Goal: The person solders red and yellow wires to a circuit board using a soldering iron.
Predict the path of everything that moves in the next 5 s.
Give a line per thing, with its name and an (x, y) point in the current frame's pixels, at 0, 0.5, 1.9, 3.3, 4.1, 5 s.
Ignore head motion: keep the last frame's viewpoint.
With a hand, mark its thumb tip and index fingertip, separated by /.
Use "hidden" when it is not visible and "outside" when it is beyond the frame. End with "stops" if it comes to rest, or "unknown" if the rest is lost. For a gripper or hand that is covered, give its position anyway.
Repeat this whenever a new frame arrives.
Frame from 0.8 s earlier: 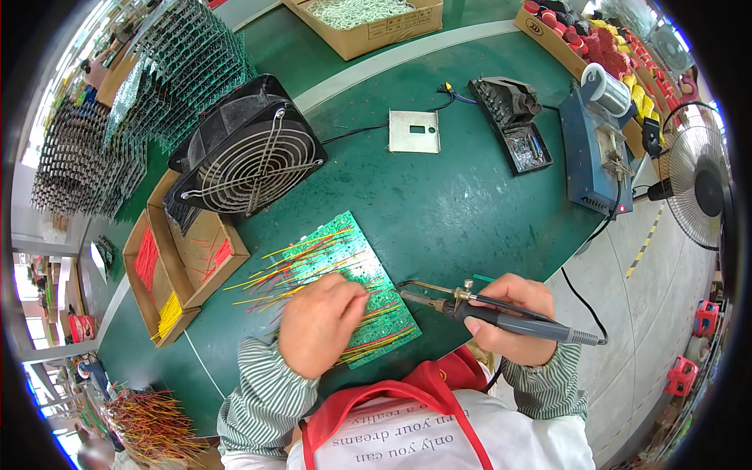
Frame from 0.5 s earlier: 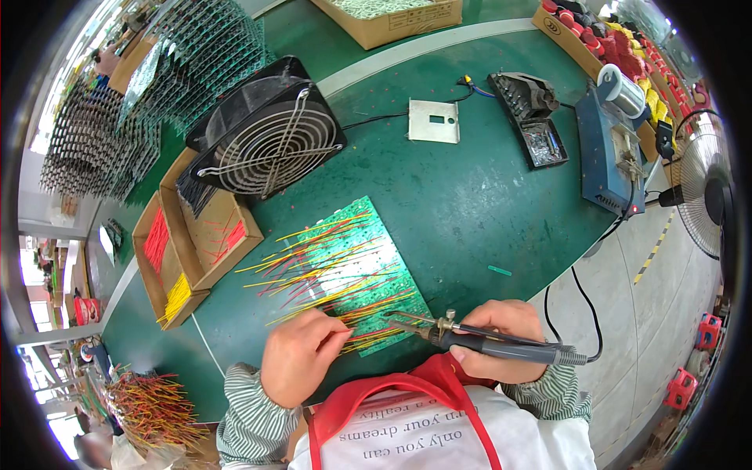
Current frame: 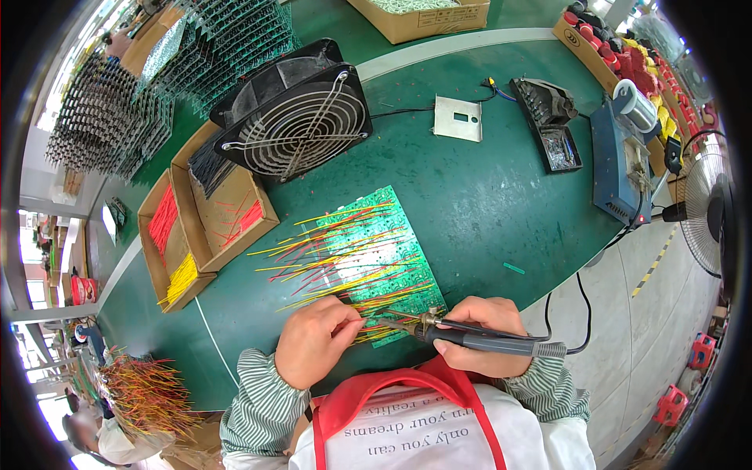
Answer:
grey soldering iron with solder feeder: (470, 337) (493, 336) (499, 333) (527, 326) (522, 347) (481, 362)
left hand: (359, 325)/(353, 322) (347, 320)/(345, 312) (374, 318)/(368, 314) (415, 304)/(409, 301) (379, 320)/(375, 316) (368, 348)/(364, 344)
right hand: (439, 346)/(448, 330) (461, 345)/(473, 327) (468, 340)/(482, 323) (502, 330)/(513, 315) (494, 353)/(509, 336) (452, 368)/(464, 355)

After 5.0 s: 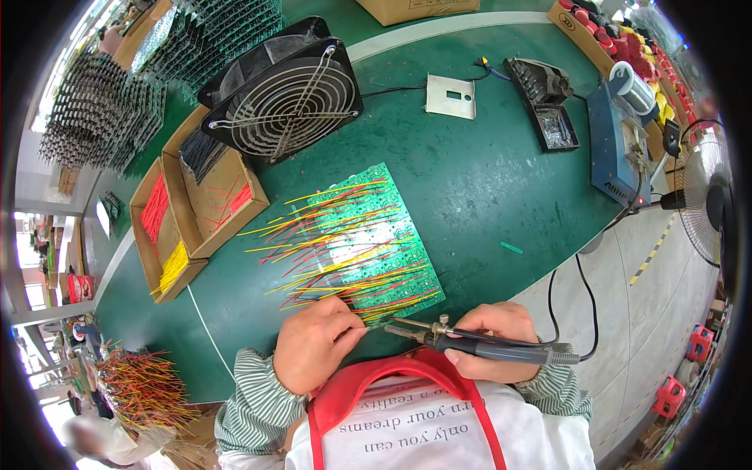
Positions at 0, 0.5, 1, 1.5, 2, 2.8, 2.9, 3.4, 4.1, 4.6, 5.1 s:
grey soldering iron with solder feeder: (479, 345) (498, 311) (463, 304) (446, 297) (488, 314) (487, 341) (487, 340) (504, 338) (508, 332) (528, 329) (524, 326)
small bunch of red wires: hidden hidden (238, 199) (216, 198) (258, 260) (375, 311) (375, 311) (368, 308) (395, 304) (418, 297) (417, 294)
left hand: (362, 333)/(358, 328) (256, 234)/(252, 231) (242, 190)/(237, 192) (220, 187)/(218, 189) (257, 257)/(254, 256) (373, 317)/(367, 314) (372, 317)/(367, 313) (372, 315)/(365, 310) (393, 309)/(387, 306) (412, 304)/(405, 301) (413, 300)/(407, 298)
right hand: (449, 352)/(461, 338) (471, 321)/(483, 301) (440, 312)/(454, 283) (422, 310)/(434, 276) (462, 323)/(481, 292) (462, 347)/(476, 329) (461, 345)/(475, 327) (478, 345)/(491, 326) (483, 338)/(496, 322) (503, 334)/(516, 317) (501, 331)/(513, 315)

